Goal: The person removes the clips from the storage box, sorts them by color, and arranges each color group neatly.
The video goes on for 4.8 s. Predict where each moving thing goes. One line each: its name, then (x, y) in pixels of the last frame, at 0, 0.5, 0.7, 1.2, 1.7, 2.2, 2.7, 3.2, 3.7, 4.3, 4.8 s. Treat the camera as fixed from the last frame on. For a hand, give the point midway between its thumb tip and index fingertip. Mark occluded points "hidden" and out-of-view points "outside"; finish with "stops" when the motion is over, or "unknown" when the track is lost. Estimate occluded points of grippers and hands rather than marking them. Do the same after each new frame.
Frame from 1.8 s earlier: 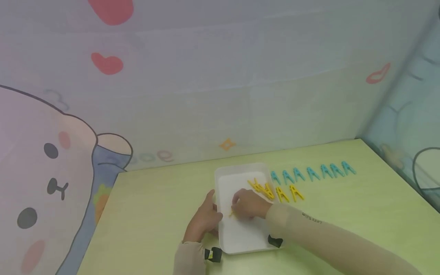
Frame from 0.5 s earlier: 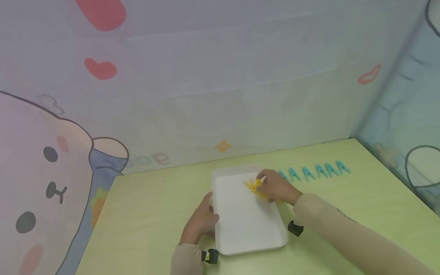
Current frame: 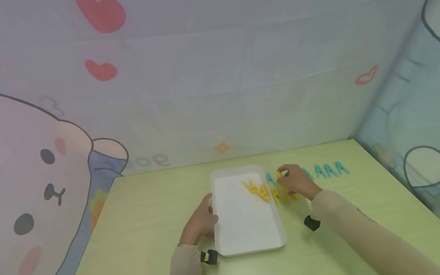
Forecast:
yellow clip: (280, 176) (297, 180) (298, 182) (300, 186) (300, 187) (301, 189) (301, 190) stops
yellow clip: (263, 191) (263, 191) (263, 191) (263, 191) (263, 191) (263, 191) (263, 191) hidden hidden hidden (257, 181)
right hand: (272, 173) (291, 178) (294, 180) (295, 185) (294, 184) (286, 175) (264, 177) (255, 192) (256, 196) (251, 191) (253, 180)

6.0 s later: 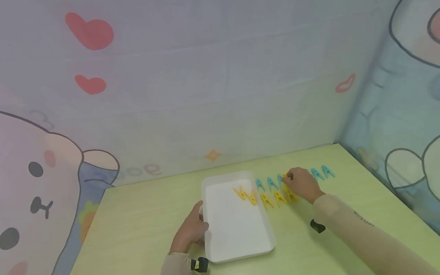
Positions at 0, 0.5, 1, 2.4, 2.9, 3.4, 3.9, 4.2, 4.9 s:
yellow clip: (285, 176) (300, 182) (302, 195) hidden (304, 194) stops
yellow clip: (241, 194) (241, 194) (241, 194) (241, 194) (241, 194) (239, 196) (237, 197) (236, 193) (258, 172)
right hand: (279, 177) (294, 184) (295, 189) (263, 172) (240, 184) (236, 191) (236, 192) (234, 188) (253, 171)

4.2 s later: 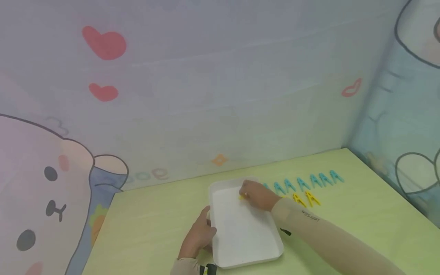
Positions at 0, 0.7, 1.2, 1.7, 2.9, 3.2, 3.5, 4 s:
yellow clip: (243, 197) (264, 176) (295, 172) (313, 176) hidden hidden hidden (326, 194)
right hand: (241, 193) (260, 175) (288, 170) (306, 176) (314, 182) (304, 169) (286, 167) (254, 190)

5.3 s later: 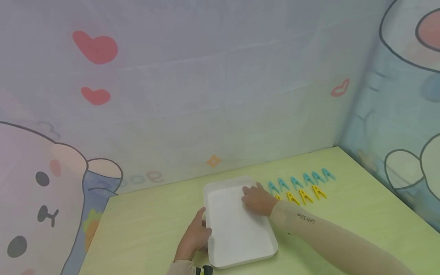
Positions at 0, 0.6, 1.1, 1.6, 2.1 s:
yellow clip: hidden (244, 208) (243, 199) (255, 178) (287, 168)
right hand: (244, 201) (244, 201) (240, 195) (252, 177) (279, 166)

